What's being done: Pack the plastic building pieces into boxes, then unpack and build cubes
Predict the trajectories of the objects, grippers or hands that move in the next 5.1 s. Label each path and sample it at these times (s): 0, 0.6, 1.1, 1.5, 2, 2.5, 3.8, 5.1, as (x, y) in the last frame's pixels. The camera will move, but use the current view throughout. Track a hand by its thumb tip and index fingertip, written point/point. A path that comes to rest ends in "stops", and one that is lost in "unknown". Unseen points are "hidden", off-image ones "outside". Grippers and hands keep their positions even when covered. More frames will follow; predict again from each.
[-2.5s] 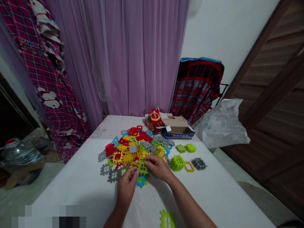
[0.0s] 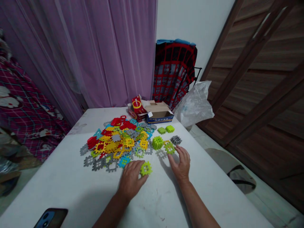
lime green square building piece: (169, 148) (153, 160) stops
lime green frame building piece: hidden hidden hidden hidden hidden (138, 130) (156, 156) (153, 158)
left hand: (144, 174)/(145, 163) (142, 168)/(141, 160) (142, 168)/(142, 160) (142, 169)/(142, 161) (141, 169)/(142, 161) (136, 164)/(138, 159) (131, 160)/(132, 156) (129, 158)/(128, 155)
right hand: (170, 154)/(174, 148) (153, 166)/(157, 159) (156, 166)/(158, 161) (157, 164)/(159, 161) (159, 158)/(157, 155) (142, 136)/(142, 137) (156, 163)/(158, 157) (156, 166)/(159, 163)

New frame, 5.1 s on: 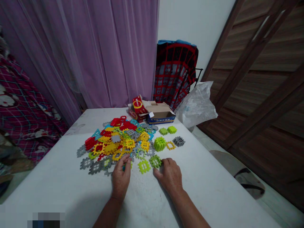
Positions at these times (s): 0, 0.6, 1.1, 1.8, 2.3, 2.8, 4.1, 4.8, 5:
lime green square building piece: (155, 163) (170, 156) (170, 157) (170, 157) (170, 157) (170, 157) (170, 157) (170, 157) hidden
lime green frame building piece: (155, 160) (170, 155) (170, 155) (170, 155) (170, 155) (170, 155) (170, 155) (170, 155) hidden
lime green frame building piece: hidden hidden hidden hidden hidden hidden (140, 167) (166, 155) (172, 154)
left hand: (129, 160)/(128, 156) (129, 160)/(128, 156) (129, 160)/(128, 156) (128, 159)/(128, 157) (128, 160)/(129, 158) (128, 161)/(129, 157) (136, 162)/(137, 160) (139, 165)/(139, 160) (138, 165)/(139, 161)
right hand: (158, 169)/(161, 165) (172, 161)/(175, 157) (172, 162)/(176, 157) (163, 140)/(161, 138) (137, 132)/(139, 129) unknown

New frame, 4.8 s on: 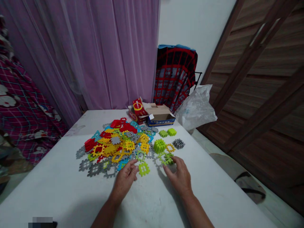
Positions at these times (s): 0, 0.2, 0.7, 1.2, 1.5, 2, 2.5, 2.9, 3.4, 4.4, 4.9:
lime green frame building piece: (166, 158) (172, 156) stops
lime green frame building piece: hidden hidden hidden hidden hidden hidden hidden hidden (127, 144) (133, 158) (138, 166)
left hand: (138, 167)/(138, 162) (138, 167)/(139, 163) (139, 166)/(139, 163) (139, 166)/(138, 163) (139, 167)/(138, 163) (139, 167)/(139, 163) (131, 162)/(131, 162) (119, 159)/(120, 159) (116, 158)/(119, 159) unknown
right hand: (165, 165)/(169, 158) (174, 160)/(178, 157) (172, 163)/(177, 158) (172, 164)/(177, 159) (172, 164)/(177, 158) (172, 164)/(177, 160) (172, 161)/(175, 155) (130, 147)/(128, 139) (130, 143)/(129, 144) (136, 153)/(135, 151) (142, 168)/(139, 156)

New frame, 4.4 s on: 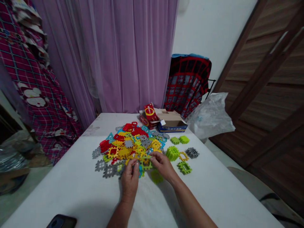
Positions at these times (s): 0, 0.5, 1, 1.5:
lime green frame building piece: (146, 162) (152, 171) (151, 174) (159, 172)
right hand: (150, 158)/(148, 156) (156, 174)/(152, 161) (155, 186)/(152, 170) (165, 182)/(165, 171)

